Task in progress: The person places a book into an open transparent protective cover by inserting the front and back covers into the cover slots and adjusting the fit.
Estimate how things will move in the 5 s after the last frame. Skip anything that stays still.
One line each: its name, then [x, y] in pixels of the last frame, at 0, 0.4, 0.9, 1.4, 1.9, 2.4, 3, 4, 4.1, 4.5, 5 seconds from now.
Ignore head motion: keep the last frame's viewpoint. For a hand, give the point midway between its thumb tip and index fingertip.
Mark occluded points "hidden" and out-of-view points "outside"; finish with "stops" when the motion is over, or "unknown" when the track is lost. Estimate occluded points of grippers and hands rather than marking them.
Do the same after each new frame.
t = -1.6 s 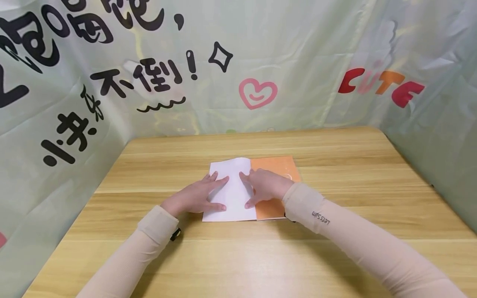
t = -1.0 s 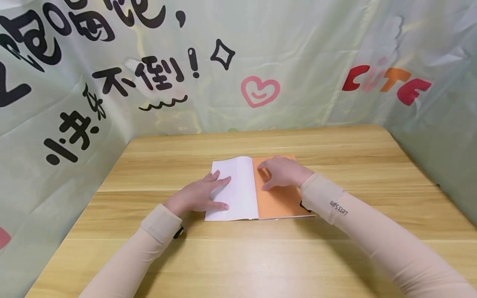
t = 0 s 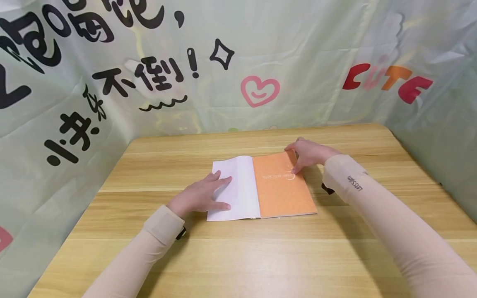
red paperback book: [258, 187] [258, 187] [258, 186] [261, 184] [262, 183] [262, 181] [261, 180] [258, 180] [257, 180] [256, 180] [250, 180]
right hand: [293, 161] [297, 163] [304, 167] [305, 166] [301, 160] [285, 155] [278, 155] [267, 153] [266, 153] [264, 155] [254, 156]

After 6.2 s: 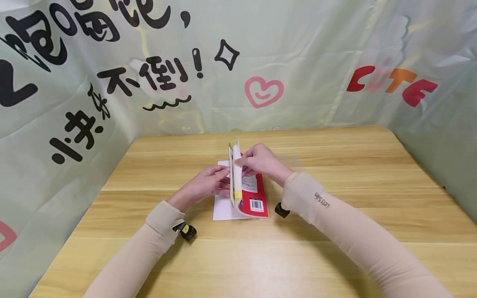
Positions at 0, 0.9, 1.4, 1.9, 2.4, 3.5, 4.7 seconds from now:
left hand: [236, 172] [232, 175] [230, 176] [229, 175] [229, 176] [218, 184] [246, 170]
right hand: [239, 165] [231, 170] [228, 172] [227, 173] [230, 172] [256, 164] [269, 165]

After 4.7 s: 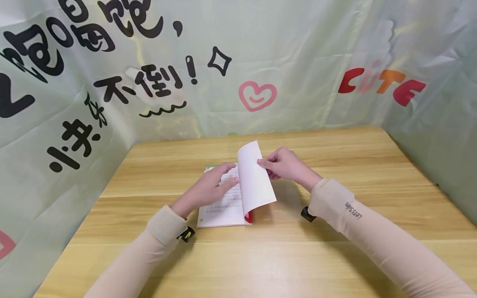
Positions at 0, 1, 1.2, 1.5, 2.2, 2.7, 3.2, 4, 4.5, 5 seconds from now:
left hand: [240, 173] [250, 180] [250, 181] [251, 182] [257, 185] [259, 187] [260, 188] [267, 187] [252, 187] [250, 190]
right hand: [263, 167] [268, 181] [275, 178] [289, 194] [293, 196] [293, 196] [293, 196] [285, 200] stops

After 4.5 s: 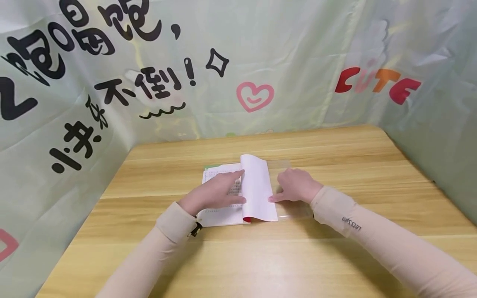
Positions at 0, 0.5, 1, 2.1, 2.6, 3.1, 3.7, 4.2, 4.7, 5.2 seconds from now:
left hand: [250, 186] [248, 188] [249, 188] [252, 187] [255, 188] [252, 188] [251, 190] [253, 190] [261, 192] [263, 194]

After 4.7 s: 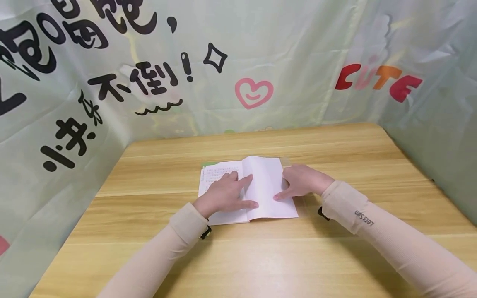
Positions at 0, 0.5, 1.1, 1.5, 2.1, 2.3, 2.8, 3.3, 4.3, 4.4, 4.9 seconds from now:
red paperback book: [248, 190] [249, 192] [249, 191] [249, 189] [247, 188] [246, 188] [250, 187] [269, 185] [277, 183] stops
transparent plastic book cover: [282, 187] [282, 187] [284, 187] [283, 184] [278, 180] [277, 180] [282, 177] [300, 172] [305, 170] [305, 169] [298, 169]
left hand: [259, 191] [262, 194] [262, 193] [257, 190] [256, 189] [256, 189] [247, 187] [241, 192] [246, 196] stops
right hand: [288, 196] [286, 194] [288, 169] [293, 170] [286, 173] [284, 172] [292, 169] [313, 162] [316, 157] [314, 157] [303, 152]

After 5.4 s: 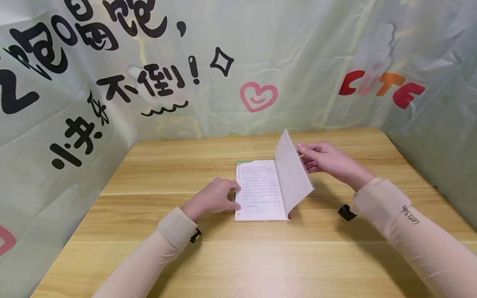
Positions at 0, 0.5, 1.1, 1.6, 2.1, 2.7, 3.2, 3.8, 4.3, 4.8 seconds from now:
red paperback book: [273, 185] [266, 186] [262, 188] [261, 188] [259, 189] [257, 183] [261, 178] stops
transparent plastic book cover: [294, 173] [285, 175] [272, 183] [264, 185] [259, 189] [257, 183] [261, 178] stops
left hand: [244, 201] [242, 200] [241, 197] [241, 195] [237, 183] [244, 189] [247, 186] [250, 182] [249, 184] [266, 158]
right hand: [299, 152] [288, 158] [274, 172] [267, 184] [262, 200] [262, 205] [279, 192] [291, 191] [284, 197] [283, 196]

